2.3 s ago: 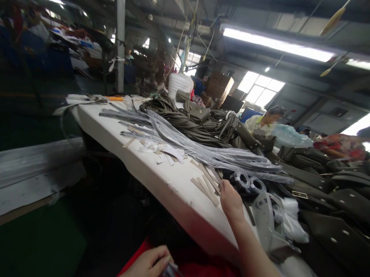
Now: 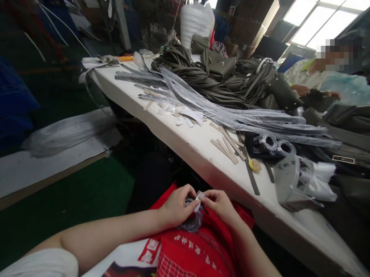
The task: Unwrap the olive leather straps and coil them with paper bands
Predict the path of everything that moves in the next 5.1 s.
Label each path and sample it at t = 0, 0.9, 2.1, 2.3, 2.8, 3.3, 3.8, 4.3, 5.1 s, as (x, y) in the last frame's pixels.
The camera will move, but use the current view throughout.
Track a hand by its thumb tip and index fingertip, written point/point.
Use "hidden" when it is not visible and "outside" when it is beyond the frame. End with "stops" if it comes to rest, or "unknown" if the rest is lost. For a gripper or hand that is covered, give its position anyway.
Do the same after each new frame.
olive strap in clear sleeve: (192, 218) (206, 201) (223, 199) (220, 197) (214, 190) (211, 185) (219, 185) (296, 146) (265, 139)
white and brown paper band: (198, 202) (214, 195) (218, 199) (218, 201) (215, 193) (210, 187) (218, 193) (299, 142) hidden
piece of clear tape: hidden hidden (303, 210) (298, 213) (220, 199) (210, 192) hidden hidden hidden
left hand: (198, 201)/(195, 201) (220, 189)/(213, 192) (223, 200)/(216, 198) (222, 196)/(216, 196) (216, 191)/(214, 189) (214, 186)/(211, 185) (216, 191)/(219, 190) (214, 156)/(214, 149) unknown
right hand: (198, 199)/(199, 202) (213, 213)/(220, 189) (309, 212)/(303, 213) (303, 213)/(299, 215) (223, 198)/(223, 207) (212, 195)/(208, 197) (218, 193)/(211, 186) (287, 147)/(292, 151) (266, 143)/(270, 139)

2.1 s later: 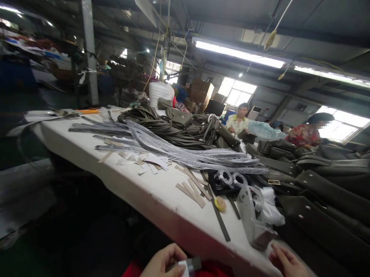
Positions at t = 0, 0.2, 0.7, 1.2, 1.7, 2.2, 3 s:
olive strap in clear sleeve: (190, 265) (186, 265) (179, 256) (176, 248) (184, 245) (241, 180) (224, 175)
white and brown paper band: (184, 269) (183, 273) (180, 261) (174, 252) (184, 258) (241, 176) hidden
piece of clear tape: (270, 246) (269, 251) (186, 267) (176, 261) hidden hidden hidden
left hand: (188, 269)/(185, 268) (186, 263)/(183, 264) (181, 257)/(180, 253) (178, 249)/(176, 249) (181, 256)/(185, 252) (179, 205)/(180, 196) unknown
right hand: (274, 246)/(273, 250) (271, 249)/(272, 254) (188, 265)/outside (176, 266)/(174, 271) (183, 259)/(177, 249) (235, 182)/(240, 184) (226, 179)/(228, 174)

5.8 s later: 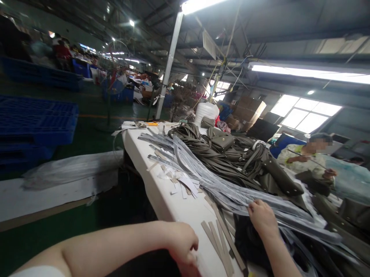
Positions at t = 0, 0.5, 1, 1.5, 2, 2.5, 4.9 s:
olive strap in clear sleeve: (246, 209) (198, 205) (187, 207) (174, 238) outside outside (199, 221)
left hand: (199, 270)/(197, 259) (181, 150)/(187, 152) (155, 163)/(153, 173) (169, 253)/(164, 273) outside outside (206, 235)/(200, 231)

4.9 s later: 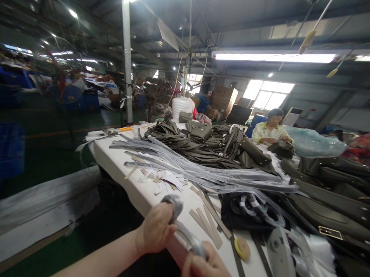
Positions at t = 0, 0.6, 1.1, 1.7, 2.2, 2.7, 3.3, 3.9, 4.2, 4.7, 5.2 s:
olive strap in clear sleeve: (175, 212) (179, 207) (181, 218) (180, 206) (185, 227) outside outside outside stops
left hand: (180, 222)/(178, 221) (178, 195)/(186, 206) (182, 201)/(179, 231) (186, 211)/(180, 217) (185, 205)/(189, 226) (191, 260)/(197, 254) (183, 272)/outside (180, 266)/outside stops
right hand: (193, 246)/outside (166, 252)/(161, 270) (203, 219)/(200, 217) (187, 237)/(185, 249) (195, 223)/(186, 232) (186, 273)/(184, 274) outside (213, 223)/(211, 223) (205, 238)/(203, 236) (202, 239)/(201, 240) (211, 223)/(212, 223)

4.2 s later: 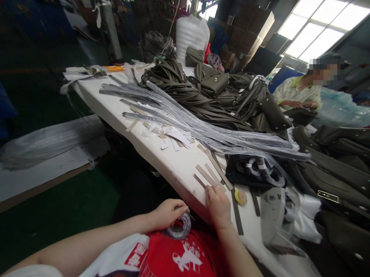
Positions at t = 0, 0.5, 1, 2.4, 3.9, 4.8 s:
white and brown paper band: (212, 174) (212, 174) (212, 172) (186, 230) (194, 218) (202, 222)
left hand: (189, 208)/(189, 214) (190, 208)/(189, 214) (191, 210)/(189, 215) (189, 205)/(189, 214) (190, 217)/(185, 220) (199, 212)/(195, 212)
right hand: (210, 189)/(208, 187) (207, 190)/(206, 190) (217, 178)/(217, 178) (200, 224)/(204, 230) (194, 212)/(190, 221) (200, 233)/(193, 212)

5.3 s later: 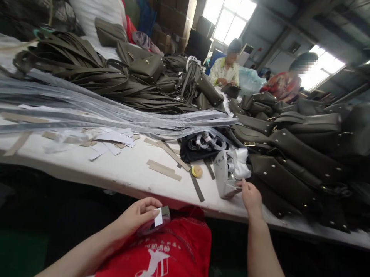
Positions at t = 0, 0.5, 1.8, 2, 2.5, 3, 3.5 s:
olive strap in clear sleeve: (157, 220) (163, 217) (156, 203) (159, 203) (158, 199) (199, 164) (203, 140)
white and brown paper band: (158, 217) (165, 215) (159, 203) (161, 201) (161, 202) (197, 166) hidden
piece of clear tape: (238, 183) (240, 193) (162, 208) hidden hidden hidden hidden
left hand: (161, 210)/(160, 208) (169, 209)/(165, 208) (160, 201)/(159, 199) (161, 203)/(161, 198) (157, 204)/(163, 198) (154, 190)/(158, 183) (152, 167)/(147, 158)
right hand: (243, 180)/(239, 185) (242, 195)/(242, 199) (161, 211)/(164, 213) (162, 208)/(163, 209) (163, 210)/(155, 201) (192, 169)/(194, 168) (197, 144)/(201, 144)

